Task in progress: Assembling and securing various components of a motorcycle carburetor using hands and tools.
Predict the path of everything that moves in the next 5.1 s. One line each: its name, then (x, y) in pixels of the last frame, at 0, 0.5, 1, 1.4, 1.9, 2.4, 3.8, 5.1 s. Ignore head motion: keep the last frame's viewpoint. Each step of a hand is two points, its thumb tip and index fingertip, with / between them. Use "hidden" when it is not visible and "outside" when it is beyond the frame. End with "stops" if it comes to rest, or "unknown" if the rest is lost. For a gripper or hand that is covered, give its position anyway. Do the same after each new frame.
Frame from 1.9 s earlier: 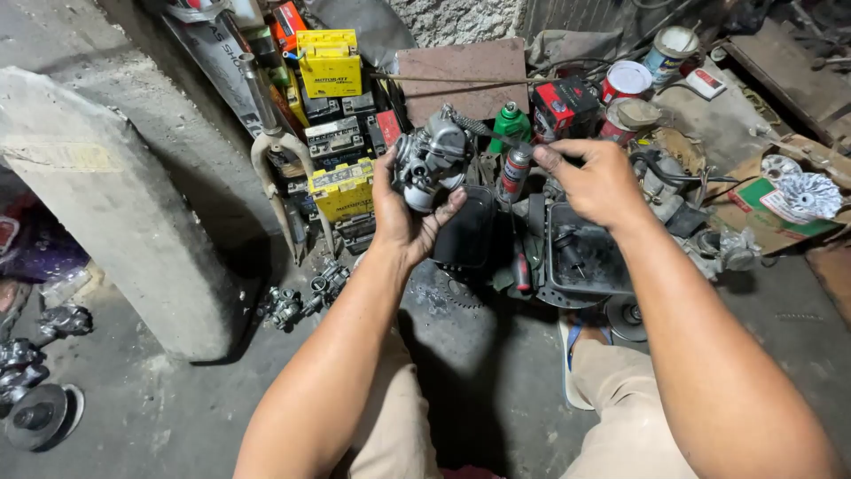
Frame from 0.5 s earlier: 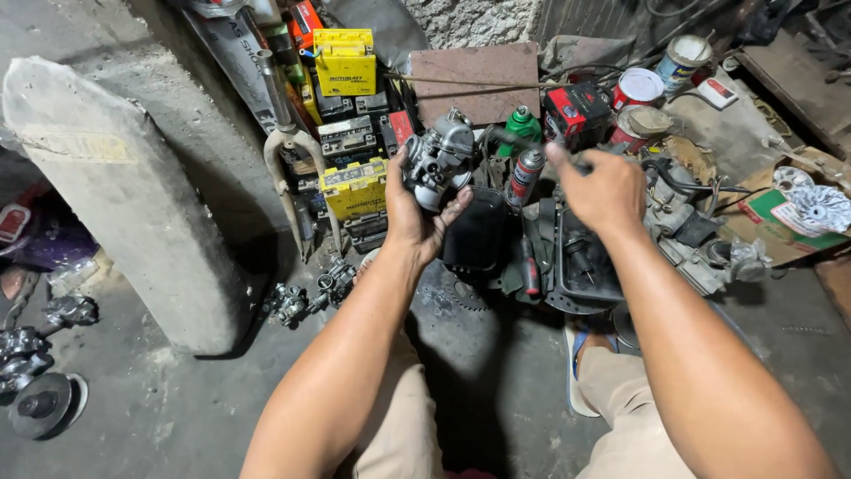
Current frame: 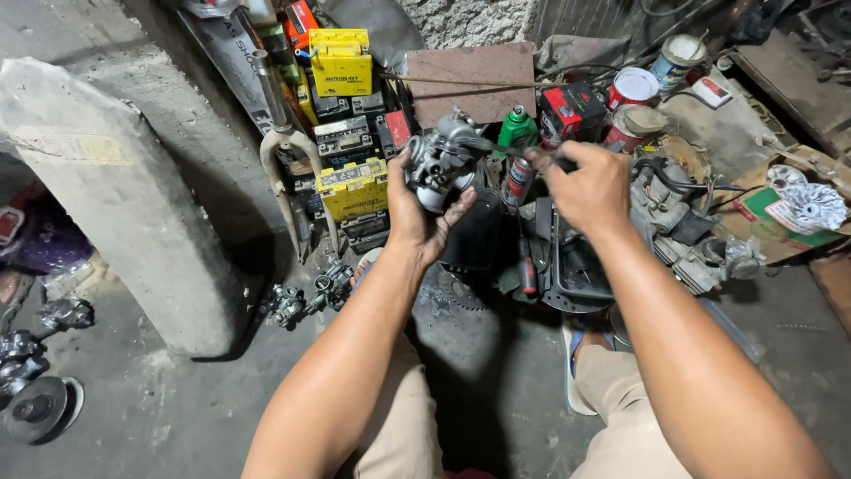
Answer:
small dark-handled wire brush: (516, 152) (517, 158) (528, 146) (531, 146) (523, 151) (517, 159) (530, 153) (543, 137)
left hand: (405, 144)/(443, 155) (406, 146)/(445, 157) (413, 138)/(438, 152) (426, 160)/(415, 171) (426, 144)/(421, 164) (411, 138)/(435, 158) (399, 149)/(449, 161) (403, 148)/(455, 164)
right hand: (527, 157)/(556, 173) (533, 161)/(562, 176) (540, 152)/(573, 177) (545, 147)/(569, 176) (540, 150)/(570, 182) (538, 163)/(563, 183) (541, 158)/(564, 173) (555, 148)/(567, 174)

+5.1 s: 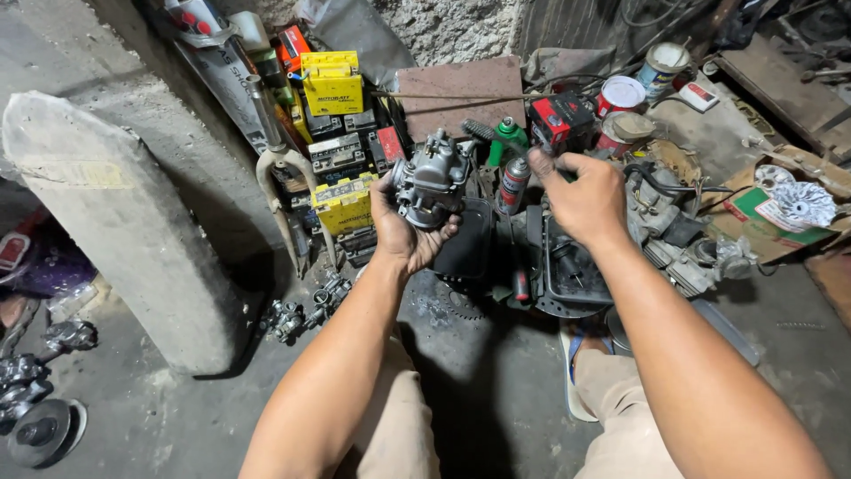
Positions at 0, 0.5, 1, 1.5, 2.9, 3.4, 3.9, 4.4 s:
small dark-handled wire brush: (521, 150) (513, 157) (512, 163) (512, 165) (519, 158) (516, 157) (520, 174) (494, 179)
left hand: (386, 167)/(438, 180) (388, 173)/(444, 182) (390, 173)/(443, 182) (386, 171)/(444, 182) (380, 168)/(432, 172) (390, 170)/(432, 170) (394, 172)/(428, 170) (394, 168)/(415, 165)
right hand: (533, 160)/(547, 184) (527, 162)/(542, 187) (522, 167)/(537, 184) (521, 169)/(534, 191) (533, 163)/(553, 177) (532, 161)/(547, 183) (536, 176)/(554, 182) (510, 182)/(532, 187)

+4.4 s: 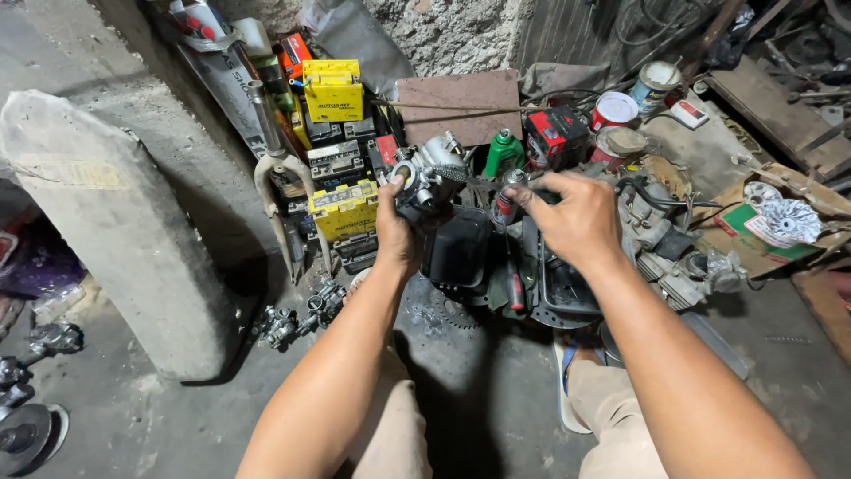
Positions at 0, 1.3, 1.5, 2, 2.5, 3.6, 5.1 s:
small dark-handled wire brush: (496, 186) (488, 183) (494, 169) (505, 169) (526, 159) (514, 180) (528, 166)
left hand: (397, 173)/(417, 171) (439, 175)/(395, 175) (439, 176)/(392, 176) (459, 187)/(407, 173) (432, 178)/(415, 170) (391, 179)/(436, 183) (394, 186)/(445, 175)
right hand: (512, 190)/(534, 195) (505, 209)/(509, 219) (511, 190)/(518, 209) (522, 191)/(529, 211) (547, 173)/(542, 198) (528, 191)/(542, 216) (544, 183)/(550, 214)

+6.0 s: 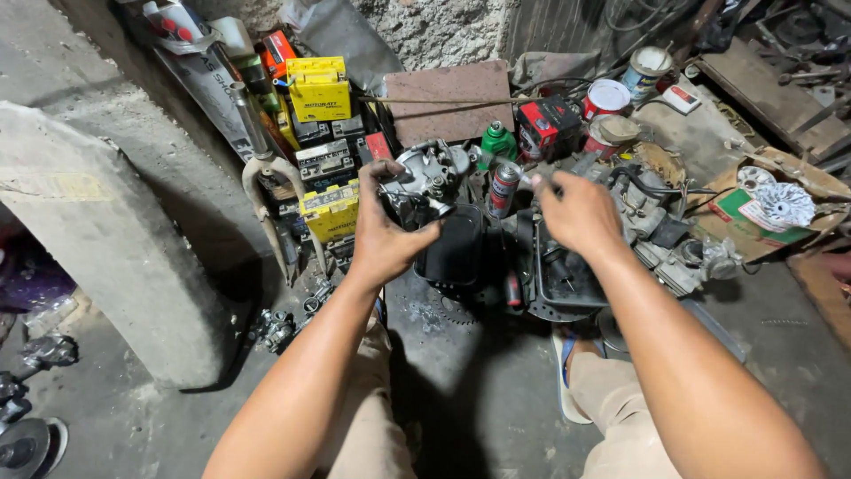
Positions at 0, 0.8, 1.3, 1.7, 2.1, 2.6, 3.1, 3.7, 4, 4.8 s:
silver metal carburetor: (425, 182) (420, 186) (408, 177) (412, 179) (412, 178) (418, 180) (416, 178) (471, 226) (472, 229) (478, 231)
small dark-handled wire brush: (524, 174) (497, 157) (504, 153) (486, 166) (498, 163) (494, 162) (498, 155) (524, 185) (523, 185) (510, 202)
left hand: (436, 220)/(394, 168) (431, 224)/(391, 182) (423, 208)/(373, 172) (427, 209)/(379, 171) (433, 207)/(384, 170) (437, 215)/(391, 173) (434, 215)/(389, 165) (467, 266)/(434, 175) (469, 270)/(435, 176) (471, 270)/(445, 183)
right hand: (539, 185)/(546, 199) (522, 172)/(531, 174) (526, 170)/(538, 173) (519, 185)/(524, 183) (527, 181)/(532, 178) (522, 181)/(527, 178) (523, 171)/(532, 168) (532, 177)/(565, 186) (536, 184)/(573, 185) (509, 199)/(543, 194)

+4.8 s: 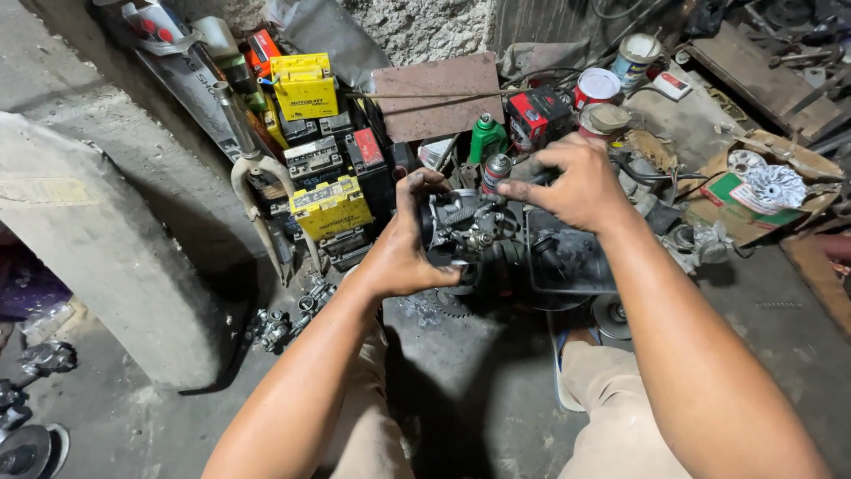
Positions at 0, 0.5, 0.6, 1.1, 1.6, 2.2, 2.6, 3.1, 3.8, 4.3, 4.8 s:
silver metal carburetor: (467, 225) (462, 222) (464, 222) (458, 219) (458, 215) (460, 218) (442, 210) (445, 204) (432, 201) (441, 204) (438, 212)
small dark-handled wire brush: (500, 194) (509, 183) (495, 189) (504, 176) (507, 171) (473, 188) (524, 158) hidden hidden hidden hidden
left hand: (461, 264)/(432, 177) (465, 262)/(425, 171) (465, 265)/(427, 176) (458, 257)/(421, 167) (458, 255)/(422, 169) (457, 262)/(436, 175) (447, 252)/(415, 168) (443, 251)/(410, 153) (441, 241)/(389, 151) (462, 213)/(413, 193) (463, 222)/(404, 194)
right hand: (499, 192)/(533, 186) (517, 176)/(554, 170) (505, 186)/(541, 176) (510, 172)/(543, 170) (516, 167)/(556, 165) (486, 181)/(513, 181) (544, 162)/(571, 161) (503, 248)/(497, 233) (530, 212)/(525, 159) (474, 266)/(468, 172) (463, 239)/(461, 172)

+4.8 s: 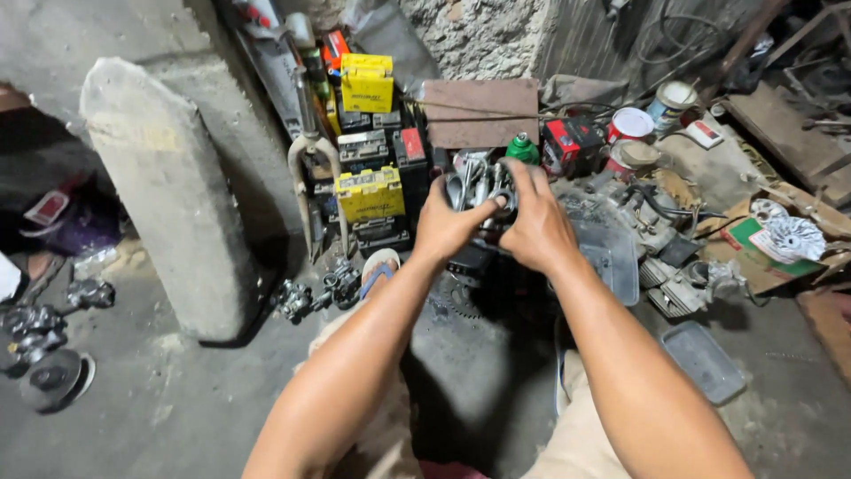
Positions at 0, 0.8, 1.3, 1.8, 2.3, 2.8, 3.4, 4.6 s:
silver metal carburetor: (479, 194) (487, 196) (490, 191) (491, 198) (475, 195) (479, 195) (478, 178) (450, 169)
left hand: (501, 202)/(450, 177) (484, 151)/(480, 158) (453, 157)/(461, 150) (460, 156)/(472, 169) (442, 156)/(479, 181) (452, 165)/(462, 176) (453, 162)/(444, 168) (414, 143)/(450, 159)
right hand: (496, 222)/(505, 162) (483, 243)/(503, 173) (474, 224)/(504, 166) (481, 228)/(499, 175) (468, 233)/(498, 168) (468, 229)/(496, 170) (490, 214)/(506, 166) (510, 253)/(520, 235)

